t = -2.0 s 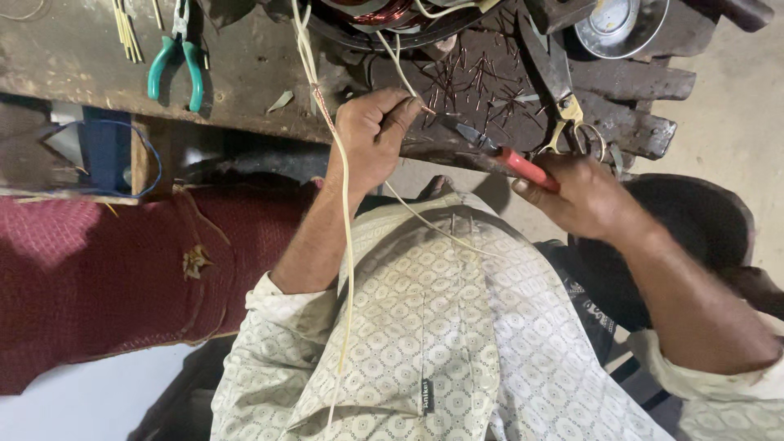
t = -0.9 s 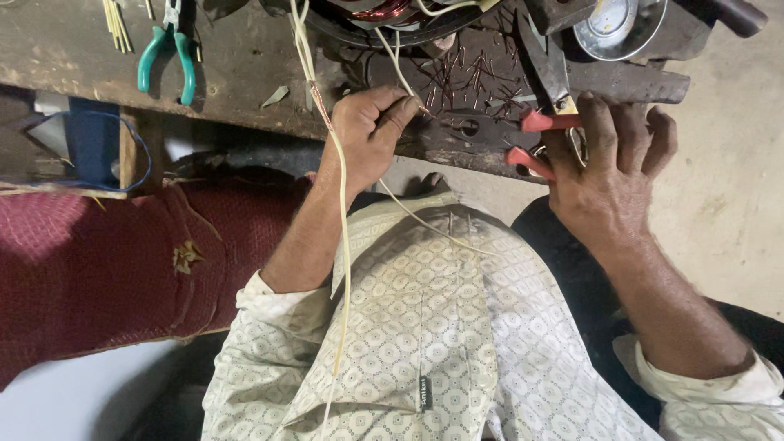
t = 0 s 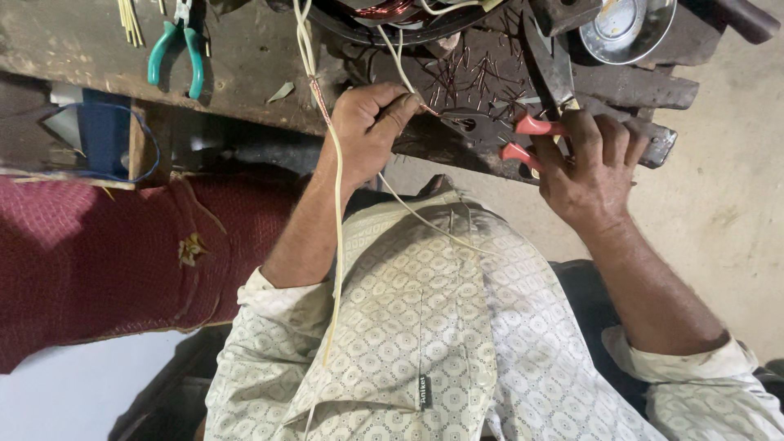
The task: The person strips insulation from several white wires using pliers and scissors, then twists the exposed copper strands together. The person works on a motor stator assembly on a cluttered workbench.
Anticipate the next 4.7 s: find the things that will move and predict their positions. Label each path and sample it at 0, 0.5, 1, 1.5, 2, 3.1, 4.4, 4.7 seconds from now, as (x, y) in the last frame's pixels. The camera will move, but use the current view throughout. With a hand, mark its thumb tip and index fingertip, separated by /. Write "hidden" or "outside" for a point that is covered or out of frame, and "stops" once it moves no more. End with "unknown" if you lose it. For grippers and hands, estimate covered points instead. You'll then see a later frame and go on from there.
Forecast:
red-handled pliers: (505, 135) (490, 165) (516, 154) (496, 156) (521, 162) (529, 161) (503, 152) (513, 160)
right hand: (537, 150)/(545, 143) (524, 191)/(527, 219) (527, 184)/(540, 156) (519, 184)/(537, 171) (533, 198)/(538, 171) (539, 203)/(540, 168) (529, 195)/(538, 179) (530, 199)/(528, 164)

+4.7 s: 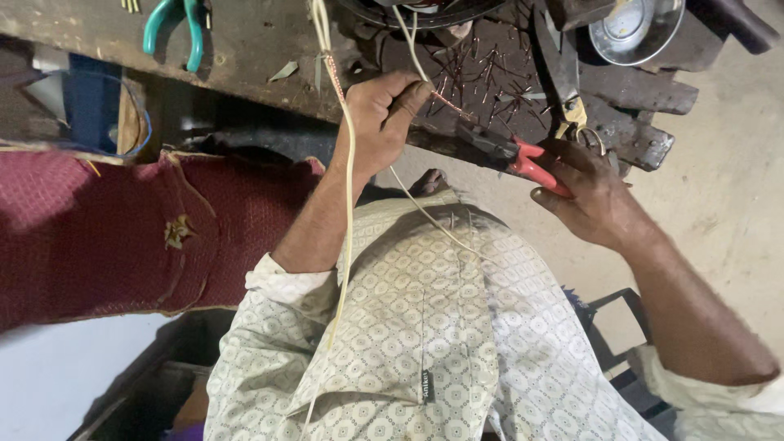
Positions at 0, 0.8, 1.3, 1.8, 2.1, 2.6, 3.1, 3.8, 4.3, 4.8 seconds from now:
red-handled pliers: (517, 157) (490, 150) (490, 153) (496, 155) (538, 147) (567, 135) (519, 95) (454, 147) (470, 123) (467, 116)
white lead wire with twisted copper end: (402, 185) (400, 182) (406, 184) (405, 187) (405, 185) (434, 165) (428, 154) (414, 173) (419, 172) (440, 170)
left hand: (426, 89)/(428, 85) (423, 89)/(424, 89) (426, 87)/(427, 84) (428, 87)/(428, 82) (425, 89)/(428, 86) (427, 99)/(431, 79) (433, 91)/(443, 61) (446, 81)/(452, 70) stops
right hand: (532, 197)/(532, 162) (498, 192)/(513, 154) (493, 200)/(502, 185) (513, 193)/(511, 209) (553, 192)/(558, 169) (554, 178)/(569, 169) (514, 135)/(534, 112) (427, 163)/(435, 134) (435, 139)/(444, 126) (438, 135)/(442, 147)

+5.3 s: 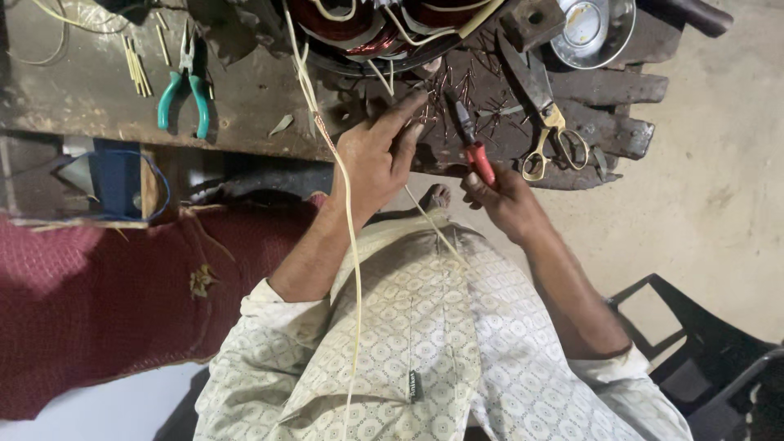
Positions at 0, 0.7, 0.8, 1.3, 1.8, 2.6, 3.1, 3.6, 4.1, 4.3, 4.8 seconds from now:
red-handled pliers: (473, 143) (518, 119) (524, 122) (518, 145) (516, 148) (535, 164) (513, 153) (519, 139) (514, 140) (508, 145) (497, 140)
white lead wire with twisted copper end: (412, 196) (421, 199) (417, 193) (416, 200) (421, 207) (444, 183) (433, 185) (430, 183) (435, 184) (438, 182) (430, 183)
left hand: (418, 128)/(417, 105) (423, 114)/(433, 109) (416, 111)/(427, 117) (424, 122)/(432, 125) (421, 131)/(431, 127) (425, 134)/(431, 124) (417, 134)/(429, 131) (415, 132)/(427, 130) (414, 133)/(426, 126) (414, 134)/(423, 126) (390, 139)/(399, 128)
right hand: (464, 179)/(464, 170) (543, 157)/(542, 122) (545, 161)/(541, 129) (535, 177)/(533, 143) (537, 174)/(543, 153) (553, 195)/(550, 188) (526, 175)/(538, 152) (523, 159)/(550, 135) (529, 162)/(560, 134) (529, 162)/(563, 148) (518, 174)/(524, 147)

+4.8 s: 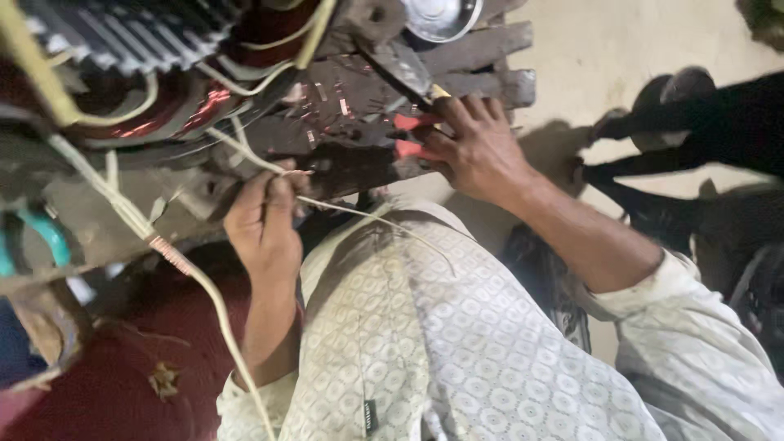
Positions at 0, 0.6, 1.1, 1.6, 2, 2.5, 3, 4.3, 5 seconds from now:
red-handled pliers: (394, 136) (365, 112) (388, 135) stops
white lead wire with twisted copper end: (343, 209) (330, 201) (346, 193) (358, 187) (376, 178) (350, 183) (341, 197) (376, 193) (384, 185)
left hand: (282, 182)/(288, 166) (292, 192)/(270, 170) (300, 169)/(254, 155) (306, 142)/(271, 143) (277, 149)/(276, 146) (258, 138)/(228, 130) (218, 152)/(222, 147) (233, 132)/(247, 119) (241, 127)/(253, 113)
right hand: (427, 163)/(422, 134) (389, 141)/(387, 113) (348, 189)/(337, 167) (354, 197)/(348, 189) (380, 190)/(385, 184) (375, 206)/(375, 198) (375, 222)/(371, 213) (270, 155)/(274, 137) (283, 138)/(281, 124)

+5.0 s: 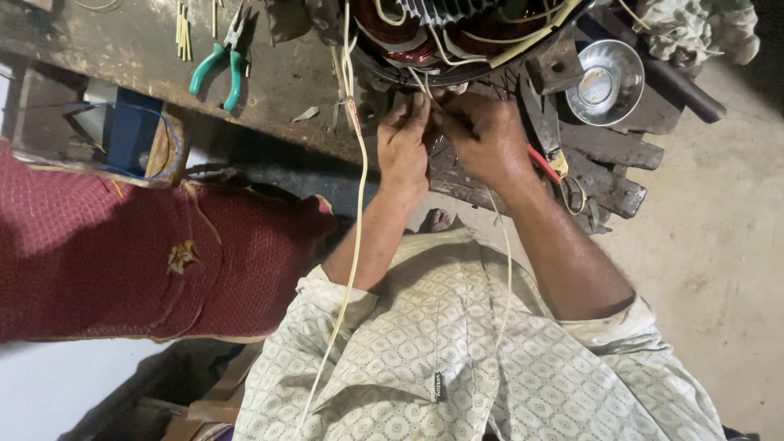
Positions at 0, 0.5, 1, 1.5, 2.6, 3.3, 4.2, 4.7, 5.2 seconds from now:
white lead wire with twisted copper end: (492, 198) (476, 180) (478, 174) (482, 179) (484, 213) (482, 225) (478, 196) (461, 201) (461, 204)
left hand: (424, 91)/(437, 87) (408, 96)/(439, 90) (434, 107)/(419, 100) (443, 107)/(422, 100) (408, 127)/(432, 126) (438, 139)/(441, 139) (432, 116)/(449, 125) (435, 122)/(443, 128) (440, 116)/(450, 123)
right hand: (441, 118)/(445, 109) (440, 133)/(436, 126) (460, 166)/(457, 156) (455, 157)/(451, 151) (462, 176)/(451, 171) (451, 186)/(442, 182) (449, 133)/(436, 143) (455, 199)/(453, 200) (443, 161)/(444, 167)

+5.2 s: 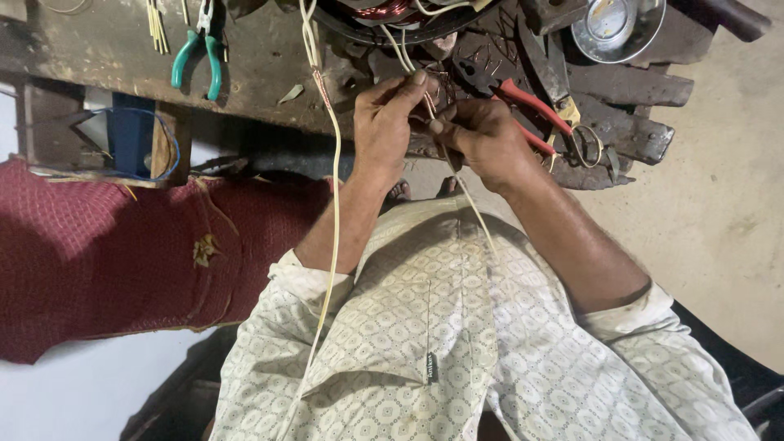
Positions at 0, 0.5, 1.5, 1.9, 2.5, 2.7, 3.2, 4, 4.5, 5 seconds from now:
white lead wire with twisted copper end: (454, 172) (470, 195) (444, 140) stops
short loose white wire: outside outside outside outside outside outside outside outside (441, 84) (400, 92)
left hand: (421, 75)/(435, 81) (459, 108)/(462, 112) (360, 109)/(363, 99) (260, 92)/(264, 83) (184, 54)/(188, 50) (215, 45)/(219, 42) (294, 82)/(296, 75) (430, 117)/(427, 102) (502, 73)/(501, 40) (397, 11)/(420, 4)
right hand: (434, 126)/(436, 132) (472, 214)/(466, 194) (507, 168)/(499, 155) (502, 104)/(498, 96) (592, 23)/(599, 43) (627, 46)/(622, 59) outside (626, 8)/(625, 4) (429, 108)/(427, 83) (386, 147)/(366, 125)

